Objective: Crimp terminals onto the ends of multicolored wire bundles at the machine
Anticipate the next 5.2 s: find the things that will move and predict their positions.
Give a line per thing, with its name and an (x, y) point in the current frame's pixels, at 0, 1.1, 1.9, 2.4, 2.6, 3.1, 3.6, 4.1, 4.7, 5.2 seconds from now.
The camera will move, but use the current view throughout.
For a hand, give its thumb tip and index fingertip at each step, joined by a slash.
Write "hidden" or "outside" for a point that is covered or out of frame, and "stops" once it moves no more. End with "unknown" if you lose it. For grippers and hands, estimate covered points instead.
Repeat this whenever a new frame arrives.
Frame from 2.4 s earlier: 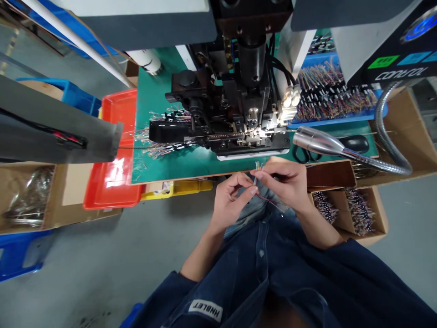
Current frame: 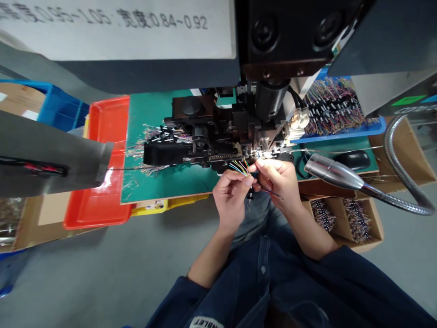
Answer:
multicolored wire bundle with black sleeve: (251, 185) (255, 190) (257, 192) (256, 193) (255, 193) (254, 189) (255, 187) (255, 185) (255, 188) (255, 190)
left hand: (250, 177)/(245, 180) (253, 183)/(249, 186) (255, 184)/(250, 189) (255, 184)/(249, 190) (252, 184)/(250, 190) (250, 182)/(247, 187) (254, 184)/(252, 186) (251, 181)/(248, 184) (251, 182)/(247, 185) (252, 184)/(251, 187)
right hand: (255, 159)/(248, 170) (256, 179)/(249, 182) (258, 185)/(253, 188) (259, 185)/(255, 188) (258, 185)/(256, 188) (263, 177)/(258, 179) (258, 172)/(250, 176) (259, 170)/(251, 170) (265, 174)/(260, 178) (265, 171)/(266, 184)

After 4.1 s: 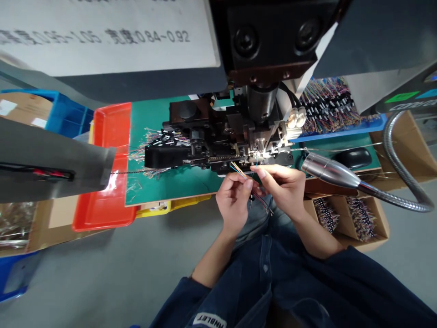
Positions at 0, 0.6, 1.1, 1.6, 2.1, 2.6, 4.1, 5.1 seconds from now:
right hand: (257, 170)/(249, 170) (262, 174)/(258, 178) (262, 171)/(264, 184) (256, 169)/(254, 177) (255, 161)/(251, 173) (253, 162)/(249, 172) (256, 159)/(248, 171) (254, 168)/(247, 173)

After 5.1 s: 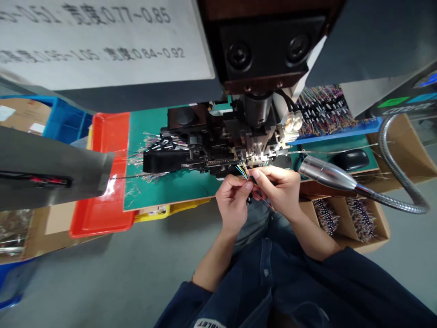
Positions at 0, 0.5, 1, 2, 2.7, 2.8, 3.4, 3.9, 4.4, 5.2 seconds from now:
right hand: (253, 172)/(246, 176) (254, 164)/(246, 176) (252, 167)/(248, 178) (252, 164)/(246, 177) (254, 163)/(246, 173) (254, 163)/(247, 173) (251, 167)/(248, 180) (252, 162)/(245, 174) (248, 169)/(246, 177) (253, 163)/(245, 172)

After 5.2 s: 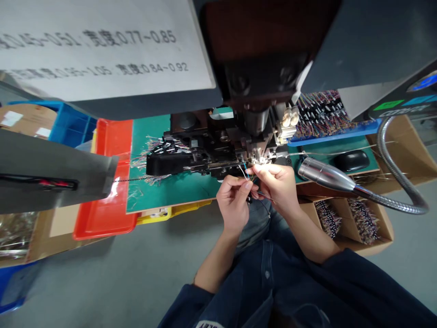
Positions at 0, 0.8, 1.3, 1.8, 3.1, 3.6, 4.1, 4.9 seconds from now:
multicolored wire bundle with black sleeve: (254, 184) (255, 184) (256, 187) (255, 184) (282, 204) hidden hidden hidden
left hand: (250, 181)/(245, 185) (251, 180)/(247, 185) (253, 183)/(251, 186) (251, 182)/(247, 184) (283, 204)/(279, 198) (271, 210)/(273, 208) (193, 178)/(184, 166) (212, 219)/(210, 216)
right hand: (253, 165)/(245, 174) (253, 164)/(247, 177) (249, 171)/(246, 179) (252, 165)/(246, 176) (278, 218)/(280, 221) unknown

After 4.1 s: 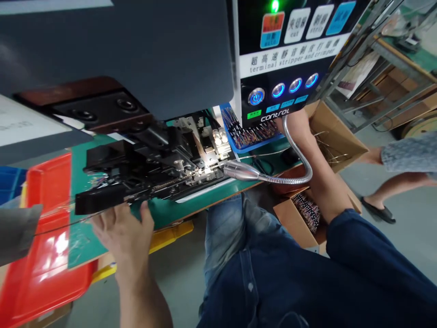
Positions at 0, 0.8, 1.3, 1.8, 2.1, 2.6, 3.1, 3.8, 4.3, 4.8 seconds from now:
multicolored wire bundle with black sleeve: hidden (146, 247) (204, 223) (208, 224) (209, 221) (217, 215) (216, 215) (212, 215) stops
left hand: (148, 205)/(136, 195) (164, 240)/(164, 238) (197, 218)/(198, 215) (201, 216)/(205, 218) (204, 212)/(209, 216) (216, 214)/(214, 216) (213, 212)/(212, 216) (210, 212)/(210, 217) (209, 213)/(205, 215) (214, 216)/(211, 220)
right hand: (280, 111)/(280, 116) (223, 224)/(214, 218) (212, 239)/(223, 241) (212, 210)/(227, 225) (230, 208)/(228, 221) (206, 210)/(210, 209) (206, 214)/(210, 214) (205, 213)/(206, 214) (206, 207)/(197, 204) (201, 200)/(201, 205)

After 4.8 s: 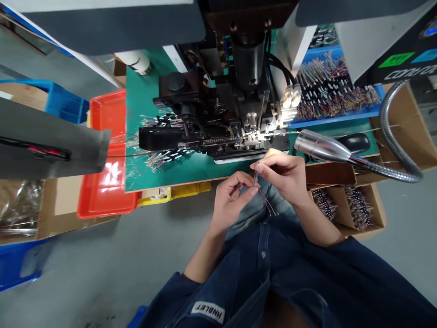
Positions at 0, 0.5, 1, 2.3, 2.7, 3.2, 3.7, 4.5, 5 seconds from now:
multicolored wire bundle with black sleeve: (257, 187) (252, 179) (250, 167) (249, 164) stops
left hand: (258, 188)/(252, 190) (253, 174)/(248, 177) (248, 164)/(245, 167) (246, 160)/(244, 163) (248, 161)/(245, 164) (247, 158)/(245, 163) (248, 160)/(247, 165) (248, 161)/(247, 165) (245, 158)/(244, 164)
right hand: (253, 168)/(252, 173) (252, 166)/(244, 161) (250, 147)/(245, 161) (251, 142)/(245, 156) (247, 145)/(242, 157) (250, 143)/(245, 158) (247, 146)/(244, 157) (246, 146)/(241, 156) (249, 142)/(243, 157)

